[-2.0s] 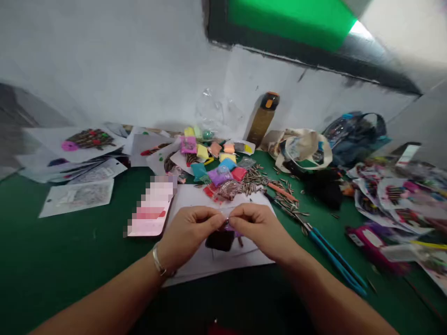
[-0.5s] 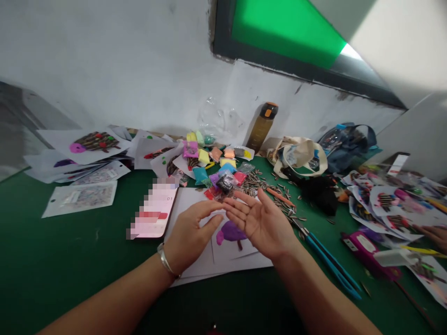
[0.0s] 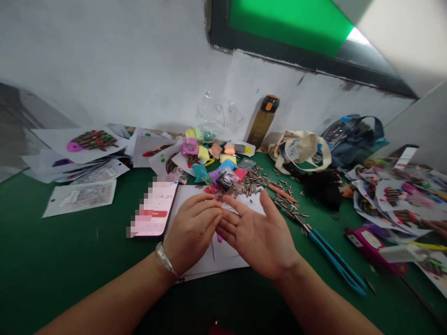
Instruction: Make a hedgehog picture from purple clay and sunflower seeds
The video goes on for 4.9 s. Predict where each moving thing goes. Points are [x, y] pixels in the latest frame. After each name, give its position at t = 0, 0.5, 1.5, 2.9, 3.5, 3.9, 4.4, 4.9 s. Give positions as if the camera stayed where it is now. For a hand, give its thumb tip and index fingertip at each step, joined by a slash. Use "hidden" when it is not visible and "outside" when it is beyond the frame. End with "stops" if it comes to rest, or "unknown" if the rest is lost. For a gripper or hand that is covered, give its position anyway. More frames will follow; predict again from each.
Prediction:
left hand: [218, 217]/[227, 213] [224, 211]/[227, 216] [220, 209]/[224, 213] [217, 223]/[219, 228] stops
right hand: [263, 192]/[223, 196] [227, 220]/[224, 218] [240, 206]/[239, 215] [226, 227]/[223, 234] [223, 225]/[218, 231] [219, 229]/[217, 235] [240, 230]/[224, 229] [235, 234]/[221, 234]

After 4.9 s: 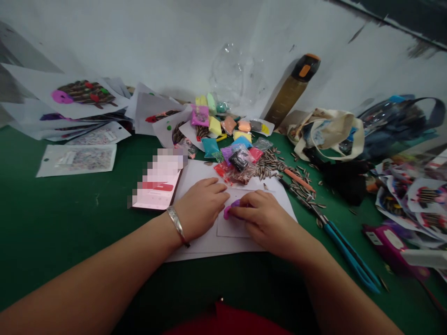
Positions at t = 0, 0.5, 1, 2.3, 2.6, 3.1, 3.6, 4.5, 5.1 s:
paper card with purple clay hedgehog: [240, 220] [240, 220] [240, 220] [260, 207] [259, 207] [259, 209] stops
left hand: [226, 203]/[225, 208] [226, 202]/[228, 205] [228, 203]/[231, 201] [240, 197]/[228, 198] [236, 186]/[220, 199] [238, 193]/[224, 203] [238, 203]/[229, 205] [236, 203]/[225, 208] [238, 201]/[220, 204]
right hand: [246, 217]/[230, 216] [272, 195]/[255, 186] [278, 198]/[269, 189] [277, 191]/[277, 195] stops

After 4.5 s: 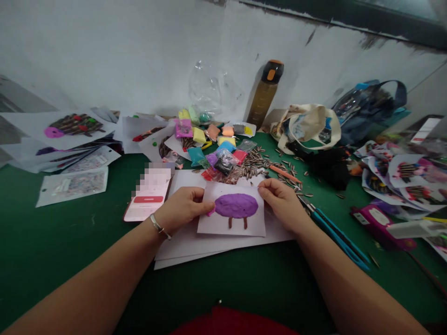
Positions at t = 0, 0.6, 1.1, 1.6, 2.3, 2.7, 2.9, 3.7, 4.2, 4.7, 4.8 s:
paper card with purple clay hedgehog: [234, 208] [234, 208] [234, 209] [234, 205] [234, 206] [236, 203] [235, 202] [231, 204] [228, 208] [226, 211] [225, 211]
left hand: [219, 205]/[210, 211] [220, 203]/[205, 208] [216, 199]/[207, 206] [217, 198]/[210, 203] [218, 194]/[209, 205] [221, 201]/[211, 205] [220, 199]/[211, 204] [214, 199]/[205, 210] [199, 196]/[200, 193] [200, 210]/[203, 208] [200, 210]/[203, 208]
right hand: [259, 189]/[260, 193] [260, 189]/[260, 193] [259, 189]/[259, 192] [260, 188]/[261, 191] [261, 187]/[261, 190] [263, 185]/[263, 187] [263, 185]/[263, 187] [259, 183]/[259, 193] [256, 180]/[253, 184] [221, 191]/[211, 197] [218, 194]/[208, 200]

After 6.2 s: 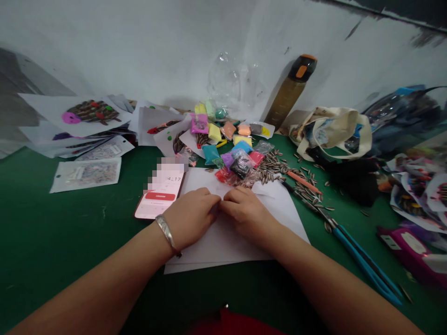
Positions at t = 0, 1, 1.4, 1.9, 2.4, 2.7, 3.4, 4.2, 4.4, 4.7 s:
paper card with purple clay hedgehog: [236, 229] [236, 229] [236, 229] [236, 229] [236, 223] [236, 226] [241, 216] [244, 215] [244, 215] [241, 218]
left hand: [215, 212]/[218, 212] [216, 212]/[219, 211] [215, 212]/[218, 212] [215, 211]/[218, 212] [214, 209]/[221, 208] [215, 211]/[220, 208] [222, 207]/[221, 206] [224, 203]/[222, 199] [221, 203]/[220, 198] [217, 200]/[221, 198]
right hand: [228, 207]/[221, 213] [230, 208]/[220, 212] [232, 209]/[220, 214] [229, 208]/[220, 215] [230, 206]/[223, 209] [230, 208]/[222, 212] [240, 206]/[231, 208] [260, 213]/[247, 213] [260, 212]/[248, 213] [240, 215]/[231, 218]

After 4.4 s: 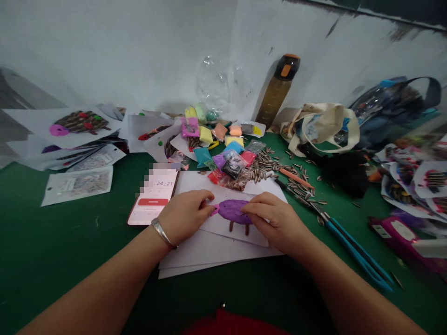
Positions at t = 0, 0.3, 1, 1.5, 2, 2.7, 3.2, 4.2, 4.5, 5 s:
paper card with purple clay hedgehog: [236, 215] [231, 219] [217, 226] [218, 226] [219, 227] [219, 225] [220, 227] [231, 220] stops
left hand: [213, 205]/[213, 200] [209, 202]/[213, 200] [206, 200]/[214, 200] [207, 200]/[214, 201] [207, 200]/[214, 200] [207, 200]/[214, 199] [207, 201]/[214, 199] [206, 221]/[211, 224] [206, 220]/[205, 228] [207, 224]/[207, 227]
right hand: [250, 212]/[239, 213] [232, 215]/[223, 219] [217, 207]/[212, 213] [215, 208]/[211, 210] [215, 208]/[212, 211] [217, 209]/[213, 212] [217, 209]/[213, 212] [226, 199]/[221, 205] [218, 202]/[214, 206] [219, 203]/[215, 206]

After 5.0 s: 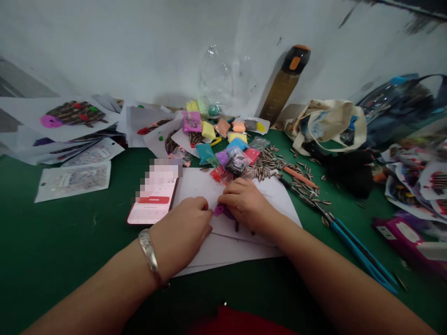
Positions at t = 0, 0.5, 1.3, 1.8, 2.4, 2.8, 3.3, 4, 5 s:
left hand: [211, 223]/[210, 227] [211, 225]/[209, 228] [211, 226]/[208, 227] [212, 227]/[210, 225] [215, 224]/[220, 211] [218, 222]/[222, 201] [217, 228]/[222, 201] [219, 234]/[221, 211] [218, 235]/[216, 208]
right hand: [223, 202]/[218, 205] [226, 201]/[219, 204] [222, 203]/[214, 208] [226, 200]/[218, 203] [241, 187]/[229, 191] [257, 201]/[245, 202] stops

